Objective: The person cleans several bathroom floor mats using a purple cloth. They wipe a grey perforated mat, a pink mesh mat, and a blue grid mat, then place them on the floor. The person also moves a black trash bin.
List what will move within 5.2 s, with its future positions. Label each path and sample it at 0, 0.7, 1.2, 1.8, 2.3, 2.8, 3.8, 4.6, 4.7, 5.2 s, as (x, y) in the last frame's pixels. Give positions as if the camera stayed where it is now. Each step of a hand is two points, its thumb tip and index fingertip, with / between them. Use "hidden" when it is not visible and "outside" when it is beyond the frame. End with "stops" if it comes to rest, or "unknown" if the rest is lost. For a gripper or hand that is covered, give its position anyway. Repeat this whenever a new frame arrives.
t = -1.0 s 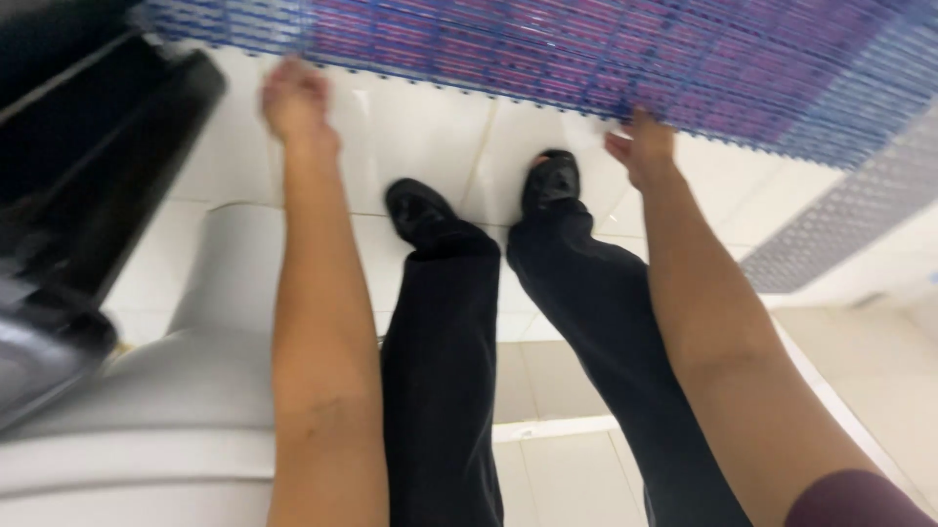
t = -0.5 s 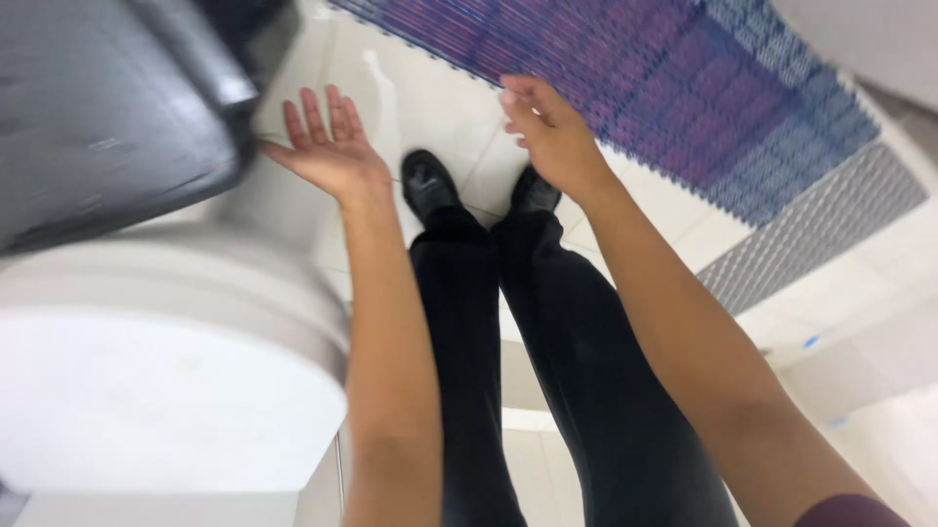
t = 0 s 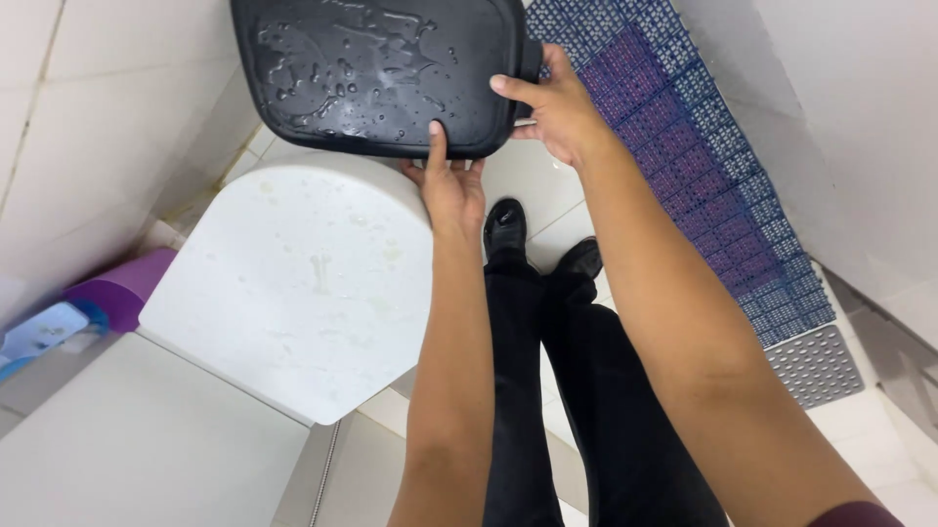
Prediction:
black trash bin: (381, 70) (522, 56) (480, 45) (479, 38) (550, 61) (462, 33) (390, 46) stops
blue and purple grid mat: (689, 168) (689, 168) (689, 168) (689, 168) (689, 168) (689, 168) (689, 168) (696, 196) (694, 208) (675, 209)
left hand: (434, 130)/(402, 139) (447, 25)/outside (445, 68)/(422, 74) outside/(313, 22) (438, 40)/(405, 48) (424, 48)/(397, 36) (516, 115)/(492, 106) (554, 163)/(576, 134) (546, 174)/(565, 137) (597, 293)/(599, 234)
right hand: (494, 80)/(519, 57) (519, 132)/(513, 115) (530, 74)/(537, 82) (611, 16)/outside (515, 159)/(521, 150) (509, 54)/(524, 41) (597, 222)/(610, 217) (564, 207)/(594, 178) (564, 209)/(590, 179) (586, 311)/(612, 272)

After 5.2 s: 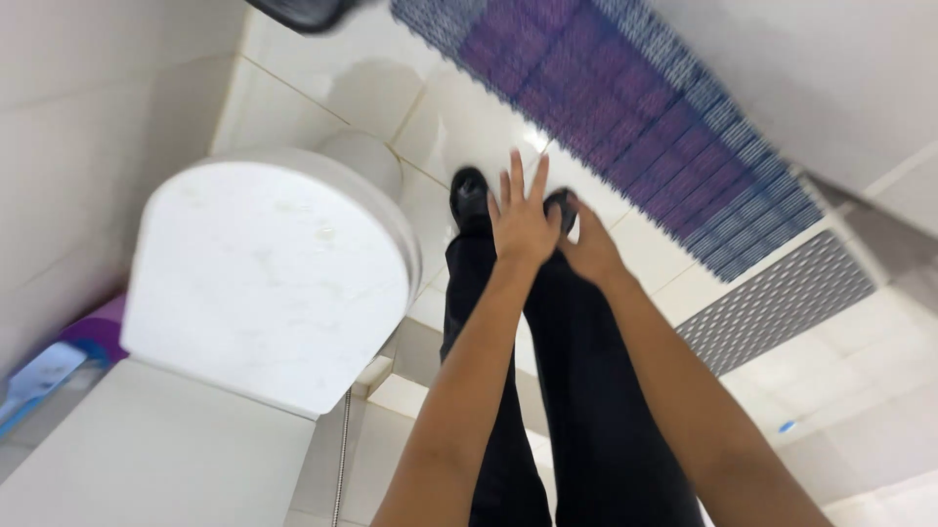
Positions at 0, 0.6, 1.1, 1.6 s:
left hand: (557, 211)/(544, 156) outside outside outside
right hand: (555, 234)/(572, 196) outside outside outside

